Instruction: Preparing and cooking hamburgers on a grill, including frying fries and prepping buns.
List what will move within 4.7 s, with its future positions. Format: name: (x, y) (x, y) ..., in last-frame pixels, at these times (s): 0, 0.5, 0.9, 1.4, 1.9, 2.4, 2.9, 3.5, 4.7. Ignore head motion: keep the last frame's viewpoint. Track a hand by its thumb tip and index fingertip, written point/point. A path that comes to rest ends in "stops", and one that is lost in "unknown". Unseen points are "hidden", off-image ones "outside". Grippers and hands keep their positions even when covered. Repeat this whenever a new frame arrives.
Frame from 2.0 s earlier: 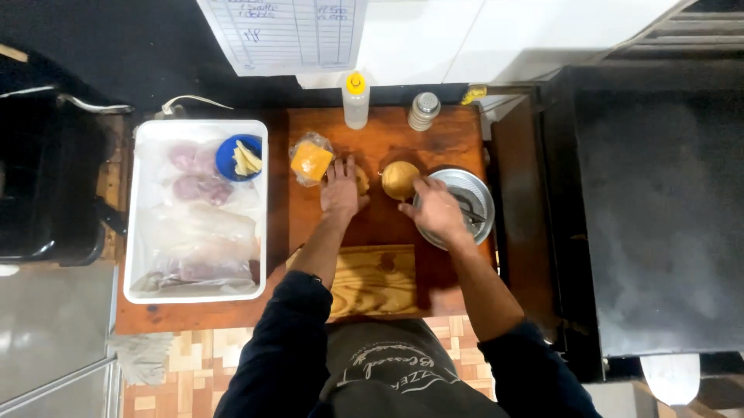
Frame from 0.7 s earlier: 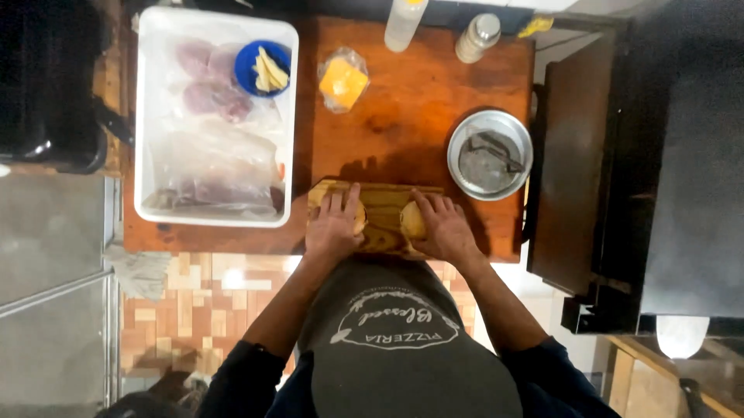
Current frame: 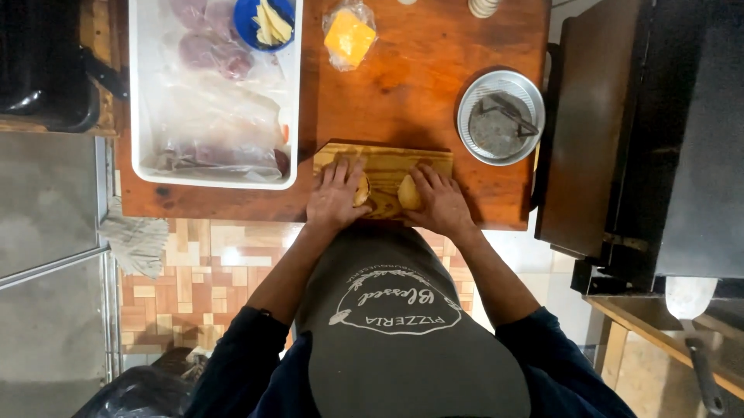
toasted bun top half: (351, 188) (346, 189) (333, 161) (348, 162) (347, 152) (356, 147) stops
toasted bun top half: (417, 192) (422, 183) (436, 161) (416, 163) (414, 161) (416, 172) (420, 157) (424, 161) (362, 138)
left hand: (370, 209)/(360, 155) (362, 205)/(350, 165) (342, 158)/(335, 140) (352, 148)/(343, 136) (346, 141)/(337, 127) (399, 148)/(396, 145) (236, 203)/(237, 201) (134, 366)/(142, 362) (287, 264)/(289, 276)
right hand: (404, 219)/(414, 168) (412, 201)/(423, 160) (437, 158)/(429, 145) (422, 156)/(420, 148) (422, 151)/(422, 147) (420, 162)/(419, 153) (428, 147)/(427, 144) (412, 172)/(421, 160) (504, 253)/(506, 267)

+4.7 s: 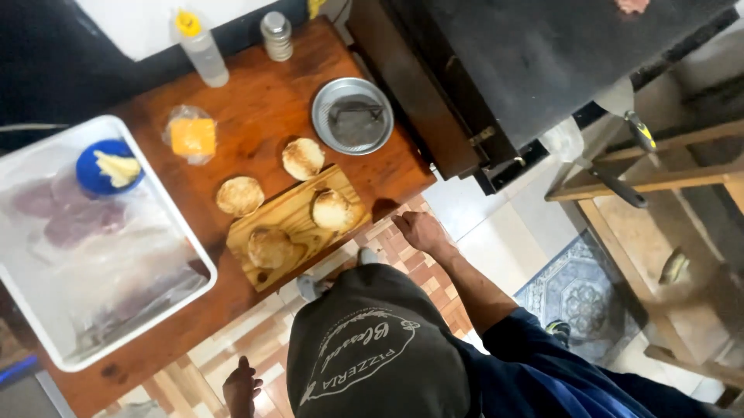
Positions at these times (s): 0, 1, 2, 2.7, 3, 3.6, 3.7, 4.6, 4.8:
black-handled metal spatula: (584, 164) (584, 164) (584, 164) (582, 112) (646, 65) outside outside outside outside
left hand: (243, 357)/(254, 368) (329, 360)/(336, 366) (434, 236)/(429, 236) (558, 163)/(558, 166) (593, 123)/(592, 135) (657, 40)/(642, 57) (654, 33)/(640, 47) outside outside
right hand: (395, 218)/(406, 228) (507, 306)/(511, 316) (632, 166)/(629, 184) (606, 148)/(586, 143) (613, 119)/(590, 124) (648, 46)/(627, 48) (651, 34)/(629, 38) outside outside

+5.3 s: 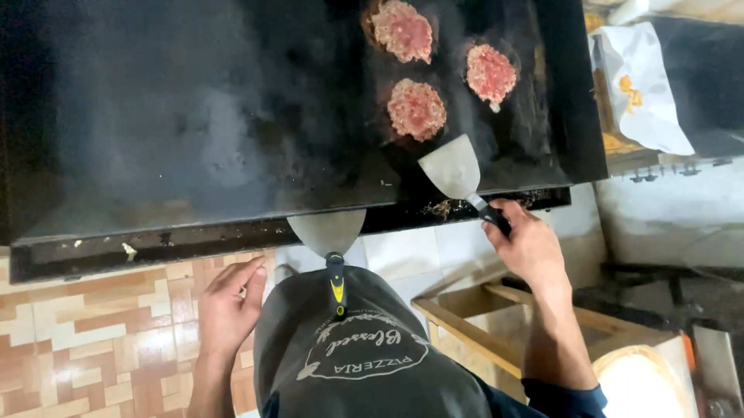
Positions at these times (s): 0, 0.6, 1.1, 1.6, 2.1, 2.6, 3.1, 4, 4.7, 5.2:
black-handled metal spatula: (475, 201) (454, 158) (440, 121) (427, 106) (443, 131) (434, 122) (491, 123) (393, 29) (366, 11) (477, 44)
ground beef patty: (416, 109) (428, 90) (421, 71) (410, 61) (422, 83) (401, 85) (405, 64) stops
ground beef patty: (402, 30) (402, 30) (402, 30) (402, 30) (402, 30) (402, 30) (402, 30) outside outside outside
left hand: (262, 272)/(264, 258) (262, 267)/(261, 256) (259, 272)/(257, 261) (267, 271)/(263, 261) (266, 271)/(264, 260) (267, 272)/(264, 261) (267, 270)/(266, 263) (278, 277)/(273, 269) (279, 277)/(275, 269) (282, 272)/(277, 263)
right hand: (487, 225)/(497, 204) (464, 174)/(471, 176) (447, 140)/(453, 135) (431, 123)/(438, 123) (449, 153)/(455, 136) (457, 146)/(450, 156) (507, 150)/(515, 131) (402, 39)/(410, 37) (391, 19)/(380, 19) (500, 56)/(499, 45)

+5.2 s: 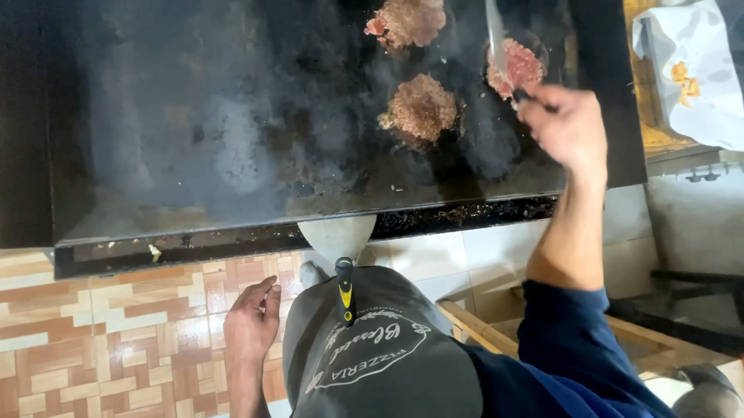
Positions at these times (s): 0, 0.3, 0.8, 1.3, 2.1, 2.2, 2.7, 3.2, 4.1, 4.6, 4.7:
black-handled metal spatula: (509, 84) (556, 154) (537, 122) (531, 76) (582, 71) (603, 86) (582, 160) (551, 116) (573, 163) (492, 221) (458, 234)
ground beef patty: (515, 67) (515, 67) (535, 52) (531, 24) (551, 50) (551, 50) (551, 50) (542, 64) (496, 63) stops
left hand: (276, 287)/(273, 277) (279, 280)/(277, 270) (280, 278)/(277, 269) (277, 279)/(274, 270) (277, 285)/(274, 275) (277, 285)/(274, 275) (275, 284)/(272, 274) (269, 295)/(266, 286) (277, 297)/(274, 286) (266, 305)/(264, 293) (260, 311)/(260, 297)
right hand: (523, 106)/(526, 92) (566, 177)/(574, 161) (540, 135)/(545, 128) (530, 95)/(539, 81) (601, 102)/(583, 98) (628, 112)/(610, 107) (591, 179)/(601, 164) (561, 137)/(564, 120) (584, 188)/(598, 173) (500, 249)/(500, 249) (463, 267)/(467, 268)

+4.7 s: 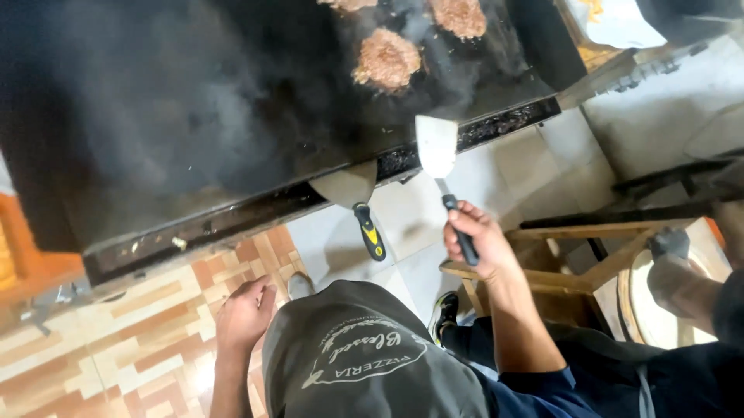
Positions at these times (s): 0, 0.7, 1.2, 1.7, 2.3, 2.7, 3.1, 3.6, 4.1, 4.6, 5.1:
black-handled metal spatula: (443, 186) (180, 348) (163, 290) outside stops
left hand: (269, 288)/(266, 276) (191, 402)/(187, 387) (137, 404)/(133, 389) (38, 417)/(44, 407) outside outside outside outside outside outside (17, 322)/(30, 315)
right hand: (451, 215)/(455, 216) (279, 292)/(275, 284) (301, 252)/(289, 251) (302, 326)/(315, 334) (54, 299)/(77, 301) outside/(5, 161) (11, 181)/(6, 130) (21, 161)/outside (65, 214)/(23, 223) (88, 275)/(69, 279) (130, 312)/(121, 316)

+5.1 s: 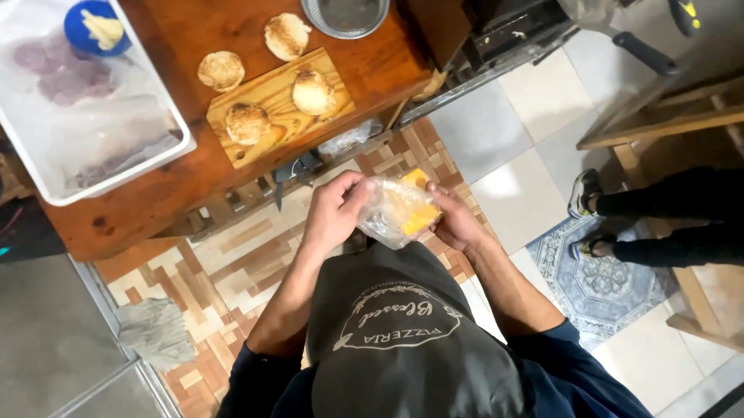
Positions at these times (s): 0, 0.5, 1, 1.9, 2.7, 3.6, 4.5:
plastic-wrapped cheese slices: (407, 207) (432, 221) (481, 192) (438, 248) (438, 240) (430, 221) (406, 226)
left hand: (373, 188)/(371, 186) (353, 182)/(350, 175) (411, 260)/(408, 248) (416, 214)/(419, 183) (402, 221)/(396, 222) (371, 194)/(405, 187) (334, 189)/(390, 185)
right hand: (434, 185)/(413, 193) (445, 208)/(417, 194) (475, 180)/(445, 166) (435, 215)/(413, 225) (441, 217)/(421, 217) (442, 202)/(418, 204) (411, 242)/(412, 231)

